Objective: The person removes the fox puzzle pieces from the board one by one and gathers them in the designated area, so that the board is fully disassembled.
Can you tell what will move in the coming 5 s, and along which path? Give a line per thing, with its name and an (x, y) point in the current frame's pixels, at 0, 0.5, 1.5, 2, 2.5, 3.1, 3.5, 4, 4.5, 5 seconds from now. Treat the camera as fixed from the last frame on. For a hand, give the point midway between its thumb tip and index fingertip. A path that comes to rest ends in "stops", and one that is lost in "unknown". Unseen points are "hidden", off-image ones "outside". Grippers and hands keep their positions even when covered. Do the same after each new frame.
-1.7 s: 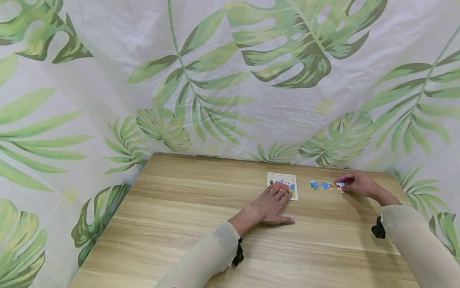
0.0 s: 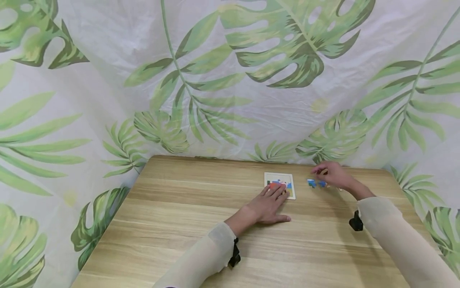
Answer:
left hand: (281, 203) (280, 205) (275, 210) (273, 210) unknown
right hand: (304, 175) (285, 175) (267, 177) (263, 180) (262, 181) (262, 181) (262, 182) (263, 181) (264, 179) (265, 177)

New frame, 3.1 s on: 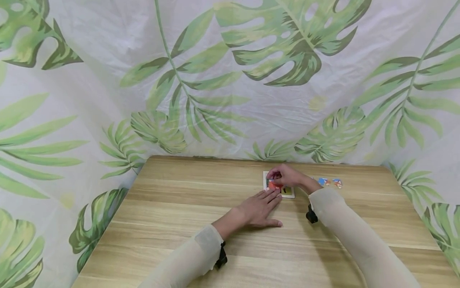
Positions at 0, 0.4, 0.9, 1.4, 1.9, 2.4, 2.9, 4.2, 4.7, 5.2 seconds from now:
green and orange edge puzzle piece: (270, 183) (271, 182) (271, 182) (272, 181) (274, 179) (280, 179) (289, 181) (313, 190) stops
right hand: (261, 180) (261, 180) (261, 180) (263, 178) (264, 176) (270, 176) (279, 178) (304, 188) stops

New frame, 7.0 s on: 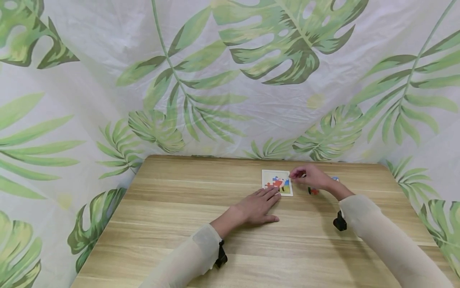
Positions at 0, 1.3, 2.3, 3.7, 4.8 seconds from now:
orange and blue center puzzle piece: (277, 182) (277, 182) (278, 182) (281, 179) (297, 183)
right hand: (282, 179) (269, 177) (269, 178) (272, 175) (289, 177)

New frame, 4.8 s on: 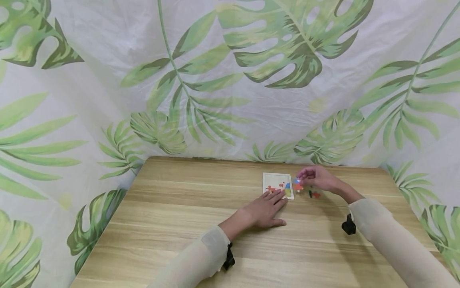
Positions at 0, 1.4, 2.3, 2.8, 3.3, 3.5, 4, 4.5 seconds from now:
orange and blue center puzzle piece: (298, 186) (326, 193) (328, 195) stops
right hand: (290, 180) (316, 188) (317, 191) (318, 191) (316, 189) (312, 186) (300, 184) (289, 182)

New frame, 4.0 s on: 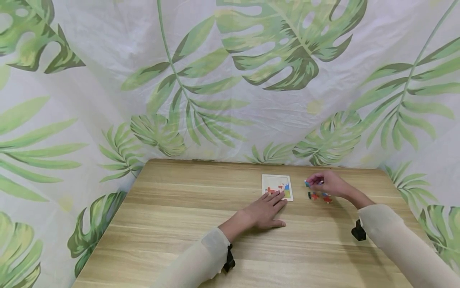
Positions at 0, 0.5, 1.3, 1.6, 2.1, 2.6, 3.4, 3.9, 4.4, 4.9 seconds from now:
right hand: (299, 186) (288, 183) (277, 183) (276, 184) (275, 186) (275, 185) (275, 184) (276, 184) (276, 184) (278, 180)

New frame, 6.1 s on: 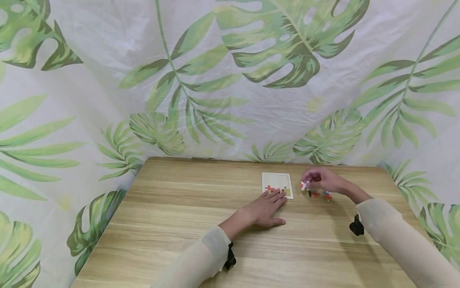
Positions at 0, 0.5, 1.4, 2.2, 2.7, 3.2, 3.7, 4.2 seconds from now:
white and blue edge puzzle piece: (305, 186) (315, 188) (334, 192) (341, 194) stops
right hand: (294, 183) (305, 186) (323, 189) (328, 193) (330, 193) (331, 193) (329, 190) (312, 184)

